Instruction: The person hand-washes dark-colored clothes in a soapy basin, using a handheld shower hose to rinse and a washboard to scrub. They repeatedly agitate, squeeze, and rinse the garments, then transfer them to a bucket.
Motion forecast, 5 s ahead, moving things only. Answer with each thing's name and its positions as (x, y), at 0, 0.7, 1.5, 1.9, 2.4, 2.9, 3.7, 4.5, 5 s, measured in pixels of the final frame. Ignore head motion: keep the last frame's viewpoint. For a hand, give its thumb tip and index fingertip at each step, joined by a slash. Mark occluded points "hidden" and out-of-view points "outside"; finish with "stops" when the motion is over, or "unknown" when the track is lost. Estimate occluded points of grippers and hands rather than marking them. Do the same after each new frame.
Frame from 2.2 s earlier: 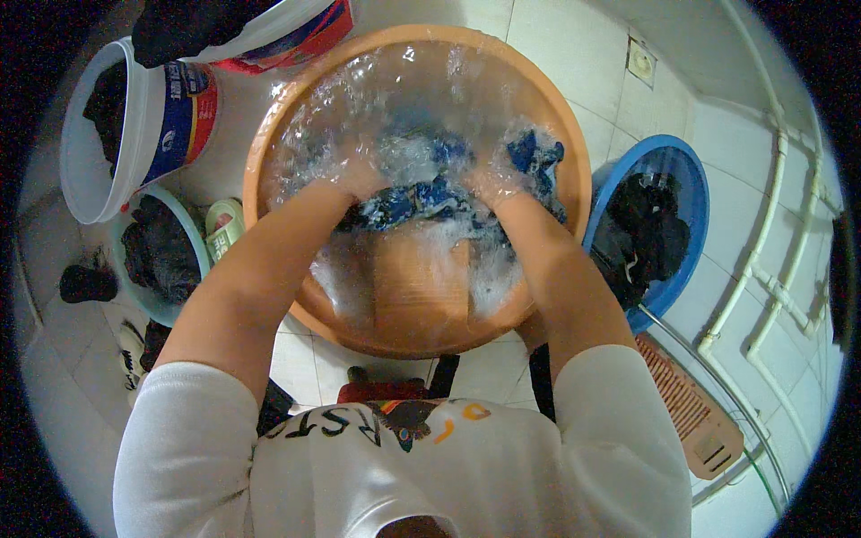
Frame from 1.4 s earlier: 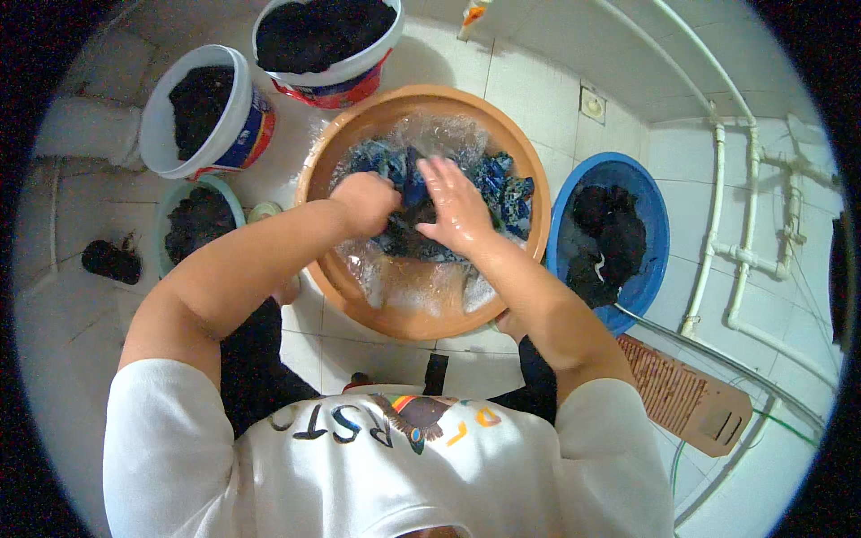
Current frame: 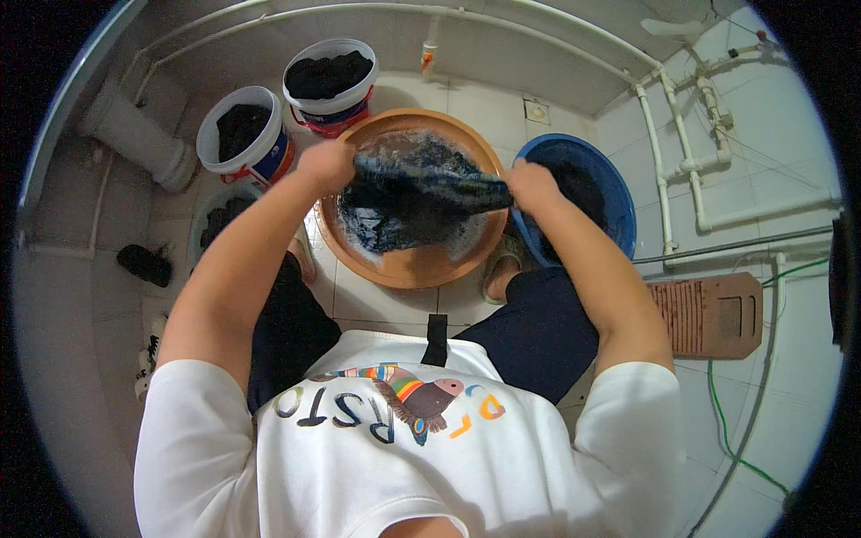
blue camouflage garment: (420, 195) (428, 72) (411, 175) (409, 192) (411, 199) (416, 185) (393, 170) (494, 41) (432, 145)
left hand: (343, 167)/(346, 161) outside (374, 200)/(381, 162) (384, 211)/(391, 185) (382, 215)/(380, 212) (375, 216)/(385, 205) (391, 196)/(387, 185) (343, 103)/(348, 107) (329, 102)/(337, 107)
right hand: (519, 188)/(516, 178) outside (456, 196)/(459, 162) (435, 200)/(439, 190) (439, 202)/(439, 192) (452, 227)/(453, 219) (434, 179)/(435, 179) unknown

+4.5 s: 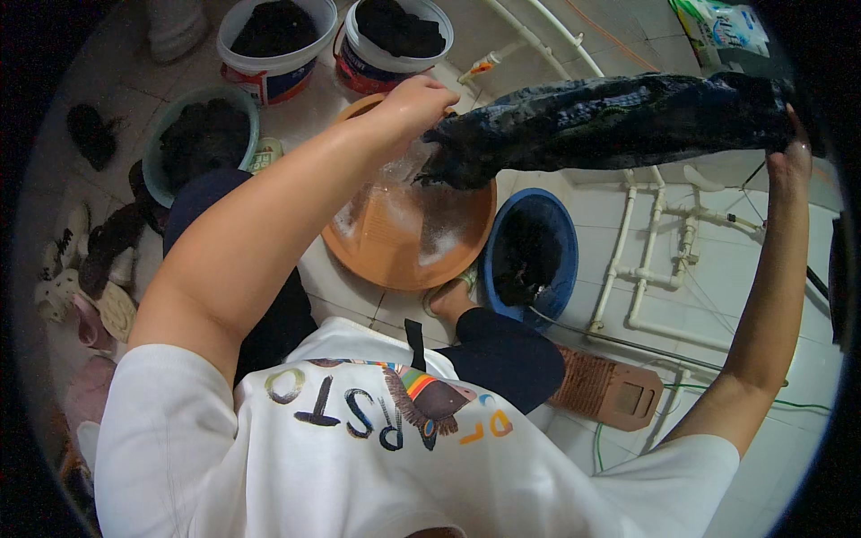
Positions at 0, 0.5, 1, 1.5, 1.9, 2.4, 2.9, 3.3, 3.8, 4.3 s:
blue camouflage garment: (592, 124) (467, 155) (429, 163) (435, 161) (425, 161) (488, 162) (629, 115) (597, 164) (482, 176) (477, 179)
left hand: (464, 97)/(456, 99) (448, 83)/(442, 89) (408, 83)/(410, 89) (402, 87)/(409, 97) (424, 90)/(428, 101) (408, 162)/(404, 142) (458, 188)/(446, 107) (451, 113)/(447, 112) (475, 134)/(486, 136) (446, 140)/(461, 157)
right hand: (779, 104)/(777, 98) (497, 156)/(494, 151) (370, 197)/(370, 187) (363, 188)/(363, 185) (369, 214)/(370, 206) (564, 153)/(557, 148) (768, 125)/(757, 107) (729, 222)/(725, 200) (469, 211)/(449, 201) (491, 203)/(477, 188)

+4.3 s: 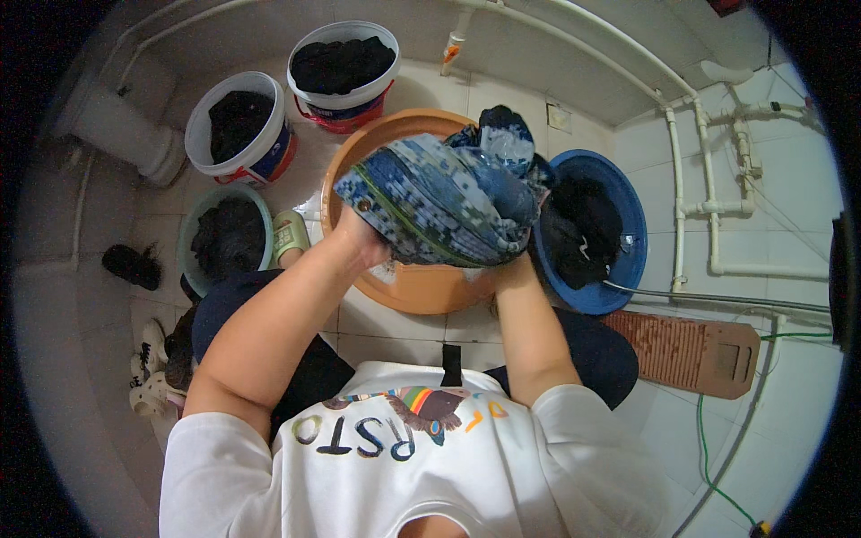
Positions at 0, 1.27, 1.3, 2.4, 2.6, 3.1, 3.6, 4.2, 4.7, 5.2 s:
blue camouflage garment: (444, 195) (424, 213) (415, 210) (194, 267) stops
orange washboard basin: (424, 222) (424, 222) (424, 222) (428, 209) (430, 210) (432, 186) (455, 156) (473, 170) (466, 141) (465, 142)
left hand: (392, 171)/(422, 178) (382, 175)/(384, 154) (377, 173)/(378, 152) (209, 163)/(191, 140) (253, 153)/(238, 131) (316, 129)/(299, 104) (318, 142)/(302, 120) (321, 142)/(306, 120) (325, 147)/(310, 132) (321, 151)/(308, 138)
right hand: (506, 194)/(486, 184) (442, 198)/(453, 197) (436, 195)/(446, 195) (411, 311)/(400, 283) (415, 297)/(403, 281) (436, 253)/(422, 241) (507, 195)/(492, 181) (531, 125)/(532, 125) (481, 89)/(481, 92) (474, 92)/(475, 93)

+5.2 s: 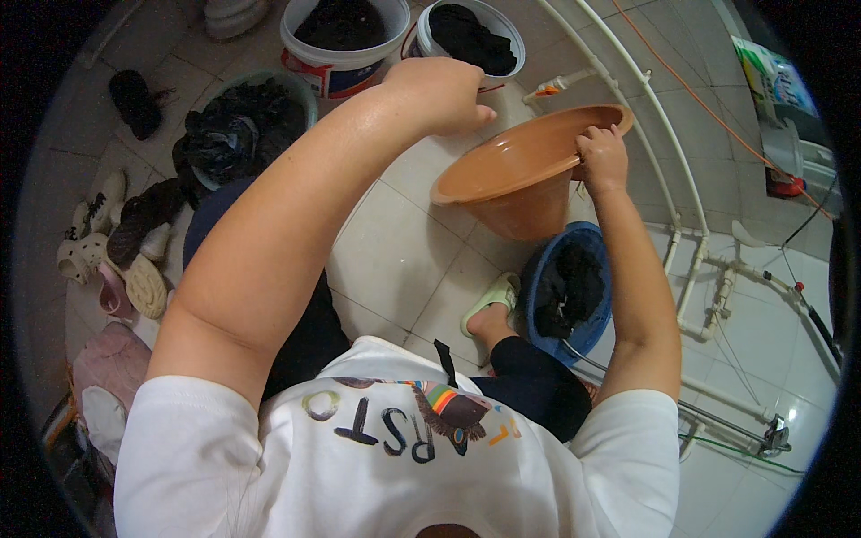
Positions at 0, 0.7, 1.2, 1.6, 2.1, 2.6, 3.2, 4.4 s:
blue camouflage garment: (238, 134) (238, 134) (233, 129) (216, 23) (346, 20) (349, 53) stops
orange washboard basin: (527, 171) (492, 198) (473, 213) (474, 211) (473, 213) (470, 211) (469, 215) (488, 205)
dark gray garment: (273, 124) (273, 124) (273, 124) (273, 124) (273, 124) (260, 124) (257, 133) (367, 18)
left hand: (483, 113)/(466, 90) (239, 86)/(205, 72) (235, 132)/(213, 114) (153, 26)/(166, 17) outside (276, 161)/(263, 114) (259, 133)/(255, 108) (389, 45)/(379, 50)
right hand: (585, 147)/(583, 147) (499, 265)/(496, 248) (439, 305)/(431, 275) (437, 302)/(430, 271) (437, 306)/(430, 276) (439, 308)/(429, 278) (435, 309)/(427, 279) (439, 266)/(447, 248)

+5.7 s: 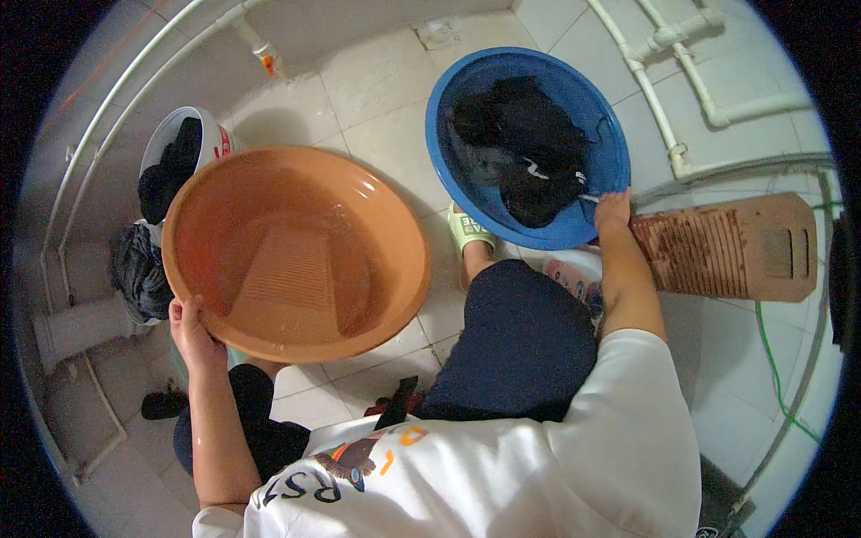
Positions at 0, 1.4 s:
orange washboard basin: (296, 253) (310, 215)
metal shower hose: (700, 188) (302, 162)
left hand: (195, 295)/(192, 294) (236, 268)/(237, 264)
right hand: (600, 205)/(605, 196) (302, 183)/(303, 179)

